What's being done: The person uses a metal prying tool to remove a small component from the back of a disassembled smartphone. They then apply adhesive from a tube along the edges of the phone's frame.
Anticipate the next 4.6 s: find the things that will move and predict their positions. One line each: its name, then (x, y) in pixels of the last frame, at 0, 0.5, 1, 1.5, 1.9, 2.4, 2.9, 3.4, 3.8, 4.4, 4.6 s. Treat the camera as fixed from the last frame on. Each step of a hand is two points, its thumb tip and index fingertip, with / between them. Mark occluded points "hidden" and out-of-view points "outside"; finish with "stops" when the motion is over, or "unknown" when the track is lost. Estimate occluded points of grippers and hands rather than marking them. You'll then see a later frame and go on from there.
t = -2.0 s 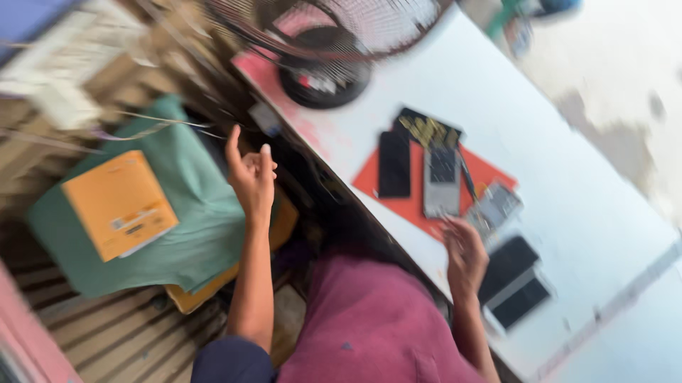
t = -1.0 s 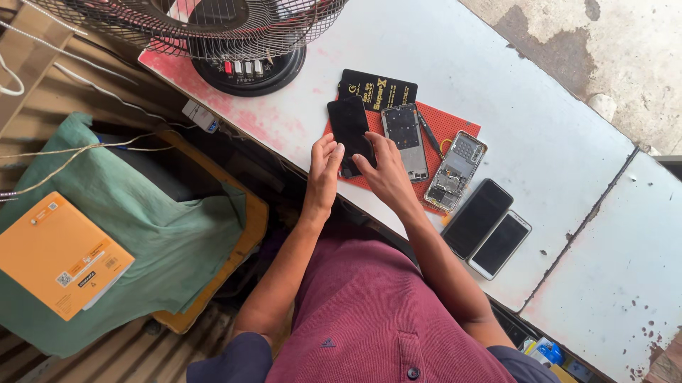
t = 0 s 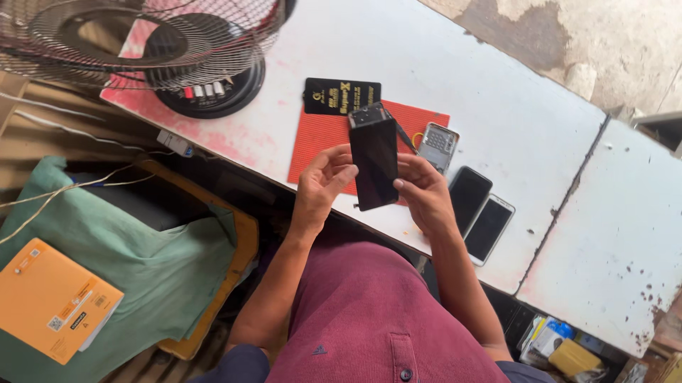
black phone display panel: (375, 164) (420, 188) (422, 196) (410, 205) (464, 203) (422, 174) (323, 142) (333, 136) (339, 138) (346, 126) (346, 126)
gray phone midframe with black patch: (371, 114) (371, 114) (371, 114) (371, 114) (371, 114) (371, 114) (376, 133) (381, 140) (413, 170) (443, 220) (474, 251)
left hand: (352, 168)/(351, 147) (412, 170)/(418, 154) (421, 173)/(422, 153) (403, 156)/(417, 160) (368, 137)/(369, 129) (357, 144)/(359, 151) (317, 141)/(310, 127) (327, 133)/(320, 120) (337, 129)/(323, 122) (420, 189)/(448, 191) (476, 217)/(503, 220)
right hand: (394, 180)/(393, 154) (442, 212)/(444, 187) (435, 224)/(436, 199) (422, 229)/(420, 207) (464, 227)/(475, 206) (429, 197)/(434, 176) (366, 160)/(388, 128) (371, 167)/(402, 131) (399, 193)/(437, 165) (430, 249)/(480, 225) (466, 276)/(512, 255)

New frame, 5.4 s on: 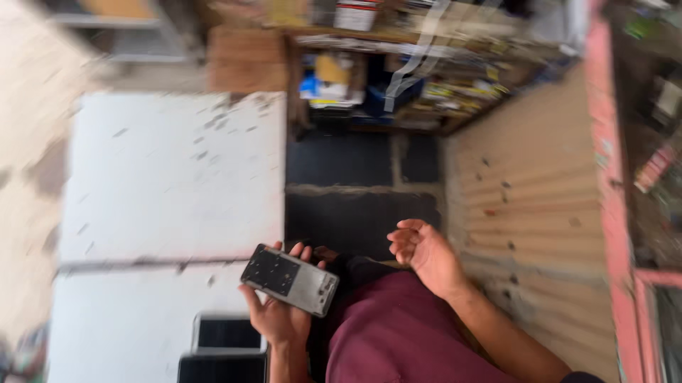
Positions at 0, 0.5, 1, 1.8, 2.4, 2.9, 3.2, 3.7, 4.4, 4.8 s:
gray phone midframe with black patch: (290, 280) (305, 221) (305, 173) (294, 208) (284, 221) (267, 235) (199, 360) outside outside outside
blue and white T-7000 box: hidden hidden hidden hidden (441, 92) (337, 190) (192, 324) outside outside outside
left hand: (235, 285)/(277, 245) (257, 208)/(298, 196) (257, 155)/(299, 147) (260, 193)/(294, 178) (239, 199)/(285, 197) (220, 218)/(272, 209) (139, 354)/(210, 309) outside outside outside
right hand: (413, 235)/(395, 231) (427, 201)/(416, 201) (417, 177)/(411, 174) (380, 108)/(380, 114) (422, 122)/(429, 128) (350, 229)/(363, 217) (270, 336)/(281, 312) outside outside outside

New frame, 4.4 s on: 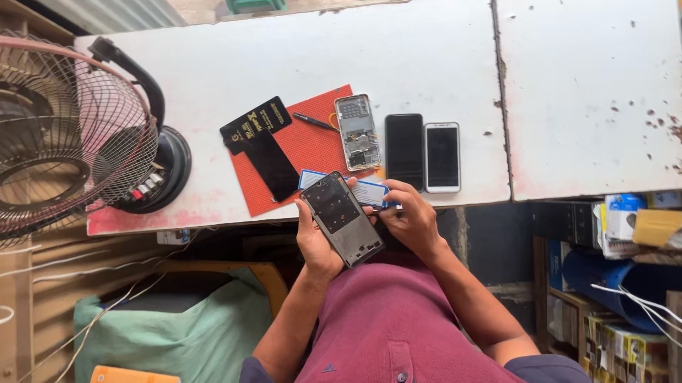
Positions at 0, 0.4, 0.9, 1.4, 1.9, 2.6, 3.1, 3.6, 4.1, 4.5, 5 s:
gray phone midframe with black patch: (342, 219) (336, 223) (329, 215) (357, 178) (394, 170) (343, 181) (327, 183) (326, 186) (328, 185) (315, 182) (329, 190)
blue and white T-7000 box: (346, 188) (344, 198) (328, 182) (344, 142) (421, 143) stops
white and blue adhesive tube: hidden hidden hidden (446, 176) (535, 213) (373, 172) (353, 167) (352, 170) (355, 170) (338, 165) (360, 179)
small white tube cap: hidden hidden hidden hidden (495, 202) (389, 186) (372, 178) (368, 185) (373, 182) (428, 175) (426, 148)
left hand: (291, 199)/(342, 176) (287, 203)/(332, 181) (277, 205)/(318, 177) (319, 155)/(371, 142) (383, 126)/(422, 143) (306, 151)/(367, 154) (283, 160)/(334, 144) (281, 163)/(339, 149) (283, 162)/(332, 145) (271, 164)/(324, 148) (290, 161)/(344, 154)
right hand: (388, 197)/(392, 187) (386, 198)/(379, 184) (373, 192)/(368, 183) (473, 184)/(468, 185) (585, 219)/(575, 208) (411, 168)/(400, 172) (383, 177)/(375, 194) (377, 188)/(380, 182) (388, 182)/(386, 179) (421, 176)/(421, 170) (383, 193)/(375, 183)

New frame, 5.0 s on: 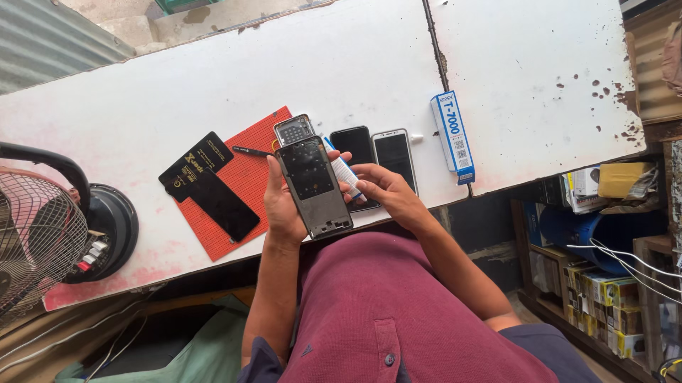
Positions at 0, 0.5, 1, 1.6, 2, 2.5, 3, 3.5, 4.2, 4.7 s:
gray phone midframe with black patch: (313, 187) (299, 188) (312, 201) (295, 195) (302, 197) (285, 195) (285, 193) (291, 196) stops
white and blue adhesive tube: (343, 171) (320, 162) (331, 169) (317, 166) (323, 169) (307, 165) (307, 164) (316, 170) stops
left hand: (265, 158)/(326, 146) (238, 183)/(296, 146) (250, 204)/(321, 165) (231, 192)/(293, 154) (238, 199)/(309, 162) (219, 191)/(282, 153) (224, 184)/(279, 150) (232, 183)/(278, 152) (235, 183)/(283, 152) (235, 182)/(287, 153)
right hand: (367, 184)/(355, 174) (363, 180)/(360, 173) (378, 171)/(373, 173) (376, 170)/(365, 178) (367, 178)/(365, 175) (395, 167)/(391, 176) (394, 173)/(405, 158) (422, 149)/(408, 165) (421, 153)/(416, 151) (429, 148)/(412, 161)

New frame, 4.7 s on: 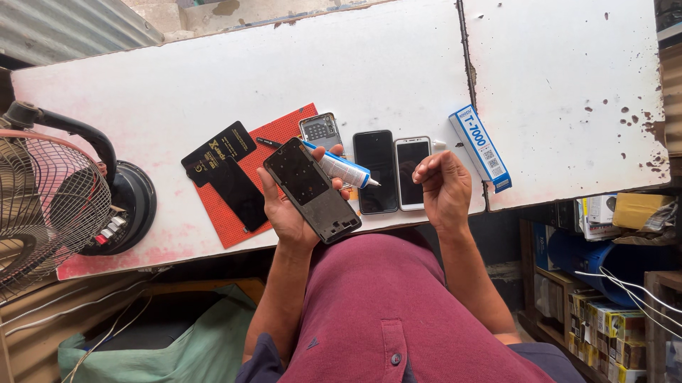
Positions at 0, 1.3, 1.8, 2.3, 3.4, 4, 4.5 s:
gray phone midframe with black patch: (312, 190) (326, 203) (350, 211) (357, 215) stops
white and blue adhesive tube: (339, 167) (429, 163) (403, 170) (396, 172) (394, 172) stops
left hand: (256, 172)/(311, 148) (278, 174)/(338, 161) (308, 179)/(360, 174) (318, 182)/(366, 178) (321, 184)/(370, 180) stops
right hand: (450, 155)/(432, 167) (403, 183)/(401, 151) (432, 162)/(394, 157) (414, 164)/(387, 158) (412, 167)/(386, 159) stops

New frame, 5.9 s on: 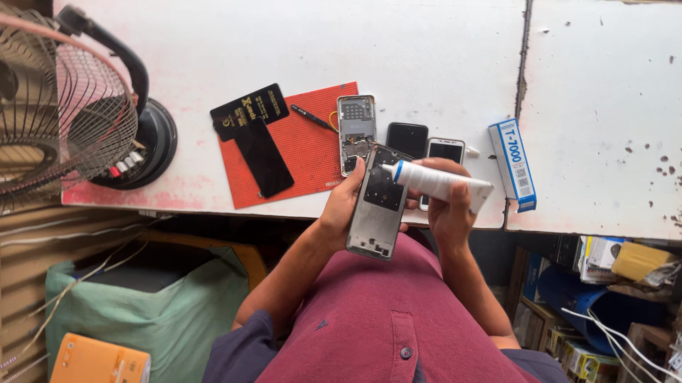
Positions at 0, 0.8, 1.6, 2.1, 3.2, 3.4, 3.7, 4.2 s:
white and blue adhesive tube: (440, 184) (395, 241) (400, 241) (397, 237) (401, 232) (398, 236) (401, 230) (404, 224)
right hand: (465, 187)/(429, 167) (408, 250)/(379, 228) (414, 246)/(385, 229) (409, 242)/(382, 224) (416, 240)/(386, 218) (413, 243)/(384, 222) (417, 236)/(387, 216) (418, 229)/(390, 209)

